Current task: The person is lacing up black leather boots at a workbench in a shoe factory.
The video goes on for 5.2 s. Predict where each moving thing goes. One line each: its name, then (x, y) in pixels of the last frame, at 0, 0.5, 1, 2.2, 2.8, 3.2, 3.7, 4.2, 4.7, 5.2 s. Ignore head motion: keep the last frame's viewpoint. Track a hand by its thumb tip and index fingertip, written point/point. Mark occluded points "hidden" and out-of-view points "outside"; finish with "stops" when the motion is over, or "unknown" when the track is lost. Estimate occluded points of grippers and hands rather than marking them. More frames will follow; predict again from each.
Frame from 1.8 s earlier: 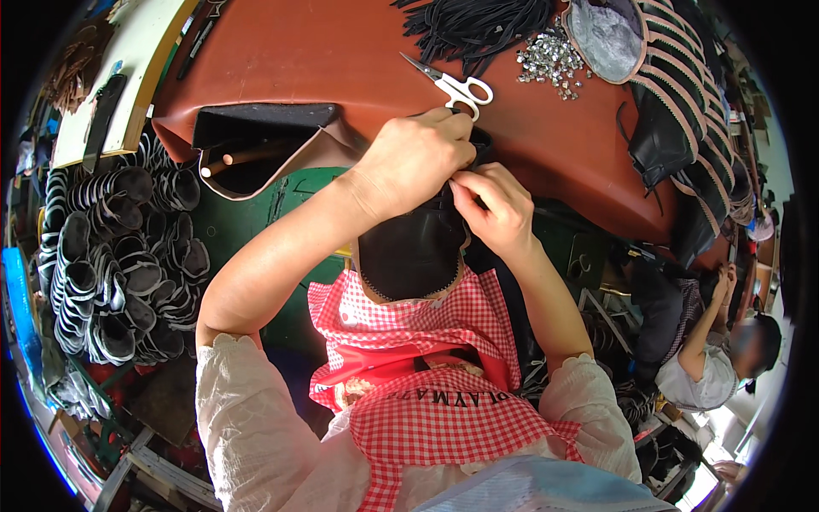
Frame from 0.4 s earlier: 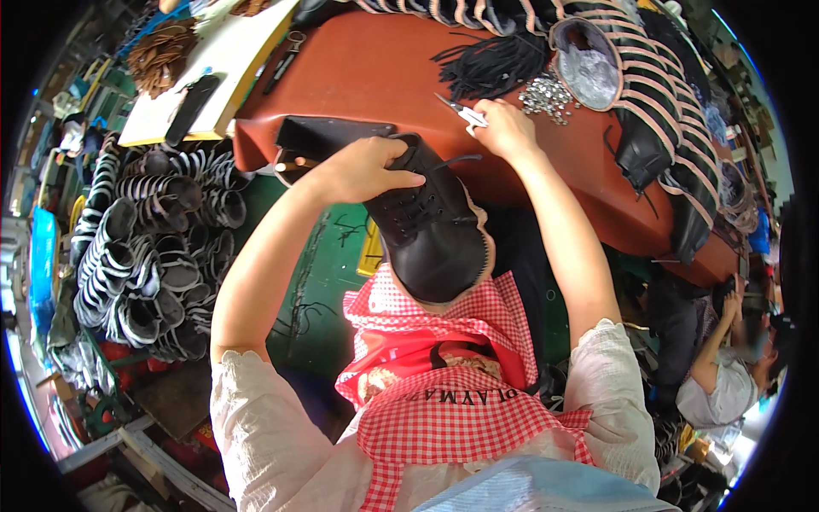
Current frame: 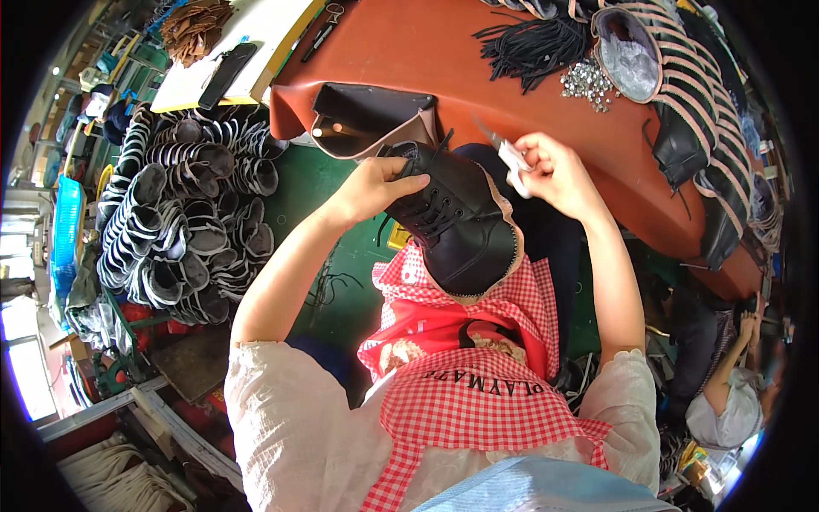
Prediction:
black leather boot: (454, 220) (459, 237) (461, 142) (463, 77) (422, 83) (433, 91) (473, 151) (503, 210) (499, 210) (487, 178)
white-handled scissors: (508, 156) (484, 207) (620, 180) (497, 202) (532, 102) stops
small metal lace hook: hidden hidden hidden hidden hidden hidden (589, 91) (499, 172) (498, 188) (418, 138)
left hand: (425, 182)/(424, 187) (431, 198)/(427, 204) (383, 127)/(402, 137) (467, 157)/(450, 122) (412, 150)/(407, 135) (395, 160)/(394, 133) (398, 140)/(410, 127) (489, 189)/(472, 187) (494, 202)/(475, 195) (412, 149)/(422, 144)
right hand: (517, 178)/(513, 154) (495, 225)/(484, 200) (600, 198)/(601, 170) (488, 230)/(492, 211) (572, 116)/(574, 112) (590, 113)/(596, 114) (592, 101)/(586, 91) (510, 174)/(507, 162) (507, 189)/(511, 182) (590, 110)/(591, 108)

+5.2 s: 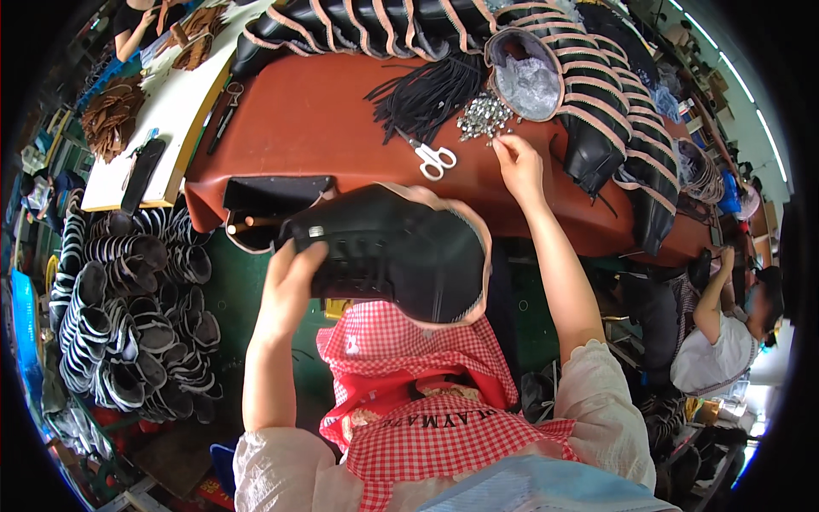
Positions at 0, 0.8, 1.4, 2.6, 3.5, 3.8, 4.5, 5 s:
black leather boot: (390, 253) (383, 159) (360, 159) (436, 169) (471, 17) (474, 25) stops
black leather boot: (526, 74) (526, 74) (526, 74) (526, 74) (526, 74) (526, 74) (557, 44) (402, 157)
black shoelace: hidden hidden hidden hidden hidden hidden (358, 104) (344, 179)
small metal lace hook: (316, 232) (302, 231) (322, 273) hidden hidden hidden hidden hidden
small metal lace hook: (493, 141) (445, 210) (404, 258) (377, 235) hidden hidden hidden hidden
left hand: (312, 247)/(323, 235) (359, 253)/(347, 212) (393, 272)/(361, 241) (384, 237)/(391, 212) (400, 128)/(387, 131) (391, 130)/(380, 133) (335, 111)/(340, 114) (308, 159)/(318, 165)
right hand: (486, 146)/(487, 143) (454, 219)/(444, 205) (410, 264)/(408, 257) (547, 192)/(547, 178) (486, 15)/(480, 7) (494, 24)/(504, 14) (597, 42)/(600, 37) (425, 254)/(413, 245)

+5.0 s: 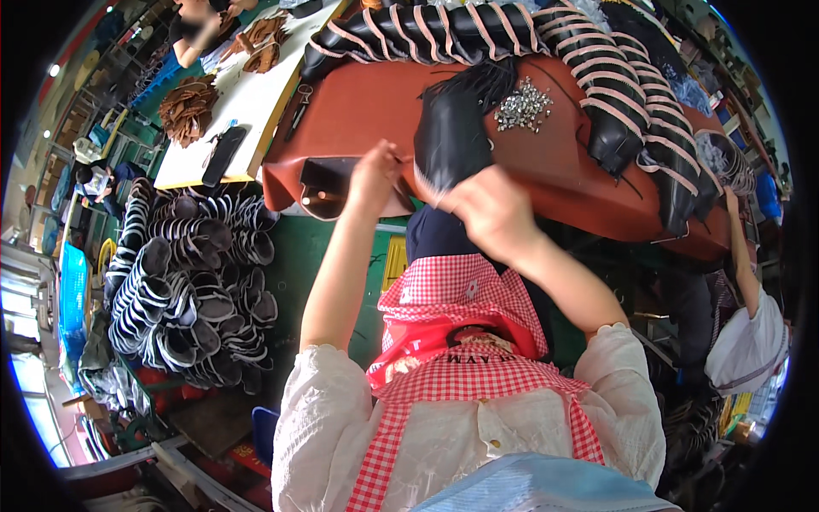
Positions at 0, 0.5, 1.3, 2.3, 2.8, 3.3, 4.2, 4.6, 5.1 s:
black leather boot: (453, 141) (456, 217) (448, 219) (443, 221) (444, 222) (444, 216) (434, 208) (442, 217) (442, 212)
black shoelace: (407, 159) (435, 139) (453, 154) (476, 243) (472, 247) (374, 213) (421, 235) (432, 243) (427, 229)
left hand: (379, 141)/(386, 147) (455, 152)/(452, 155) (449, 191)/(437, 160) (450, 219)/(449, 214) (454, 221)/(453, 216) (312, 225)/(310, 221) (389, 204)/(392, 196) (423, 213)/(424, 206) (422, 211)/(420, 202)
right hand: (467, 208)/(458, 200) (404, 257)/(396, 252) (460, 202)/(461, 185) (469, 225)/(472, 218) (467, 224)/(472, 217) (455, 231)/(465, 226) (447, 267)/(453, 258) (452, 209)/(454, 206) (484, 159)/(487, 146)

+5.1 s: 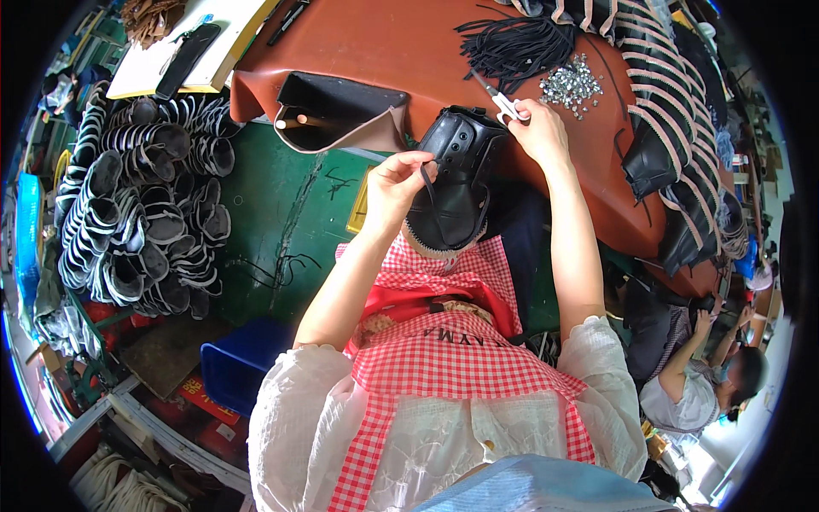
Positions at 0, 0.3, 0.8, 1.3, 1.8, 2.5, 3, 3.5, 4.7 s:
white-handled scissors: (503, 102) (514, 106) (502, 193) (546, 120) stops
black shoelace: (430, 192) (435, 194) (444, 196) (426, 185) (438, 226) (436, 232) (466, 187) (520, 143) (601, 145)
left hand: (429, 169)/(428, 157) (437, 173)/(430, 150) (453, 183)/(443, 142) (430, 167)/(430, 156) (438, 176)/(438, 165) (427, 237)/(445, 227) (432, 196)/(444, 192) (473, 142)/(483, 132) (473, 176)/(466, 154)
right hand: (511, 122)/(519, 109) (524, 122)/(521, 101) (513, 217)/(500, 186) (548, 134)/(550, 124) (454, 177)/(452, 173) (451, 231)/(451, 233) (497, 159)/(491, 174) (564, 99)/(543, 99) (721, 123)/(705, 89)

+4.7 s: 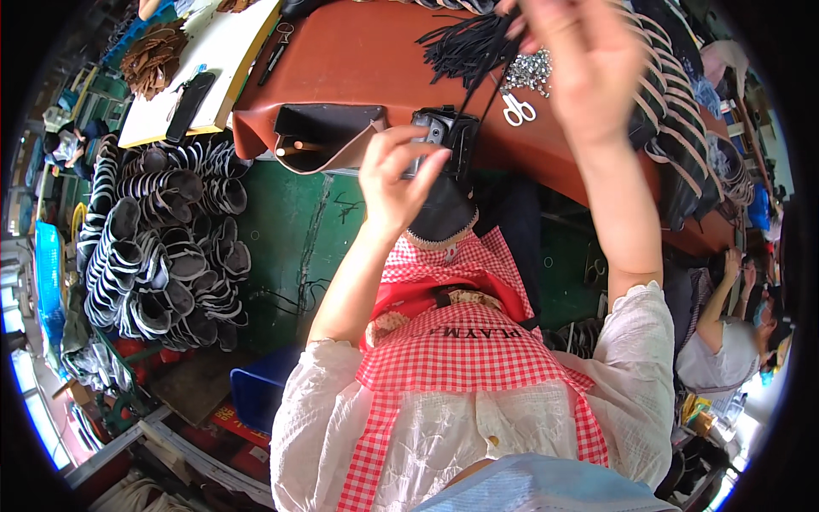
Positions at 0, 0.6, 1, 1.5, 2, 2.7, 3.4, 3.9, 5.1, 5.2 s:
black shoelace: (486, 79) (509, 102) (492, 98) (485, 129) (527, 129) (446, 109) (457, 164) (446, 177) (463, 184) (463, 183)
left hand: (445, 161)/(432, 143) (433, 192)/(430, 192) (423, 193)/(420, 180) (407, 170)/(410, 164) (410, 175)/(412, 172) (457, 153)/(453, 143) (308, 154)/(317, 149) (300, 161)/(309, 155) (448, 167)/(447, 160) (447, 166)/(445, 161)
right hand: (586, 14)/outside (526, 73)/(514, 55) (512, 47)/(499, 42) (568, 60)/(559, 55) (647, 81)/(644, 77) (471, 36)/(451, 28) (591, 165)/(588, 157) (548, 204)/(553, 204) (462, 171)/(466, 165) (463, 172)/(466, 164)

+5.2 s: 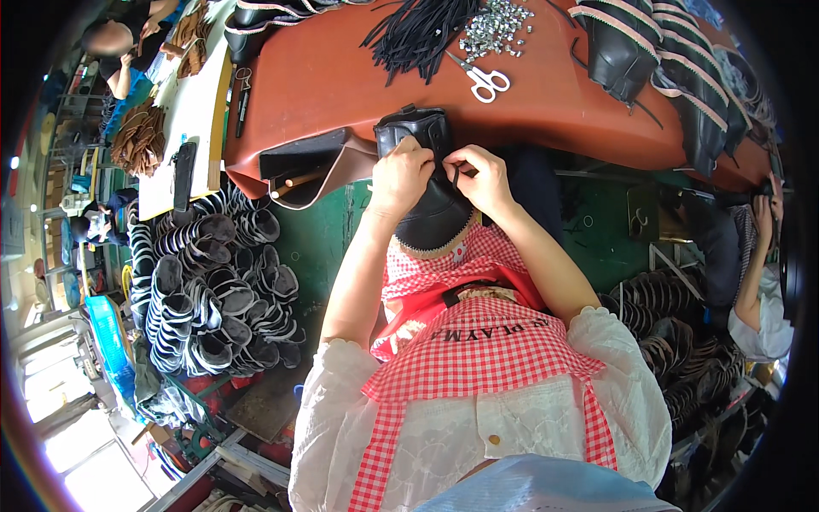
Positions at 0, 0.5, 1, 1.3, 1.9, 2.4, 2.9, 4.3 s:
black leather boot: (426, 180) (417, 183) (408, 182) (420, 183) stops
black shoelace: (453, 178) (347, 181) (374, 190) (395, 185) (401, 185) (485, 124) (469, 133) (438, 149)
left hand: (431, 165)/(428, 160) (222, 230)/(220, 225) (373, 181)/(370, 167) (394, 160)/(392, 152) (399, 160)/(392, 150) (436, 132)/(439, 119) (466, 143)/(466, 142) (414, 140)/(412, 133)
right hand: (450, 166)/(450, 158) (413, 159)/(410, 149) (383, 198)/(389, 195) (421, 148)/(422, 142) (413, 154)/(413, 158) (546, 109)/(530, 108) (479, 136)/(473, 121) (448, 143)/(448, 132)

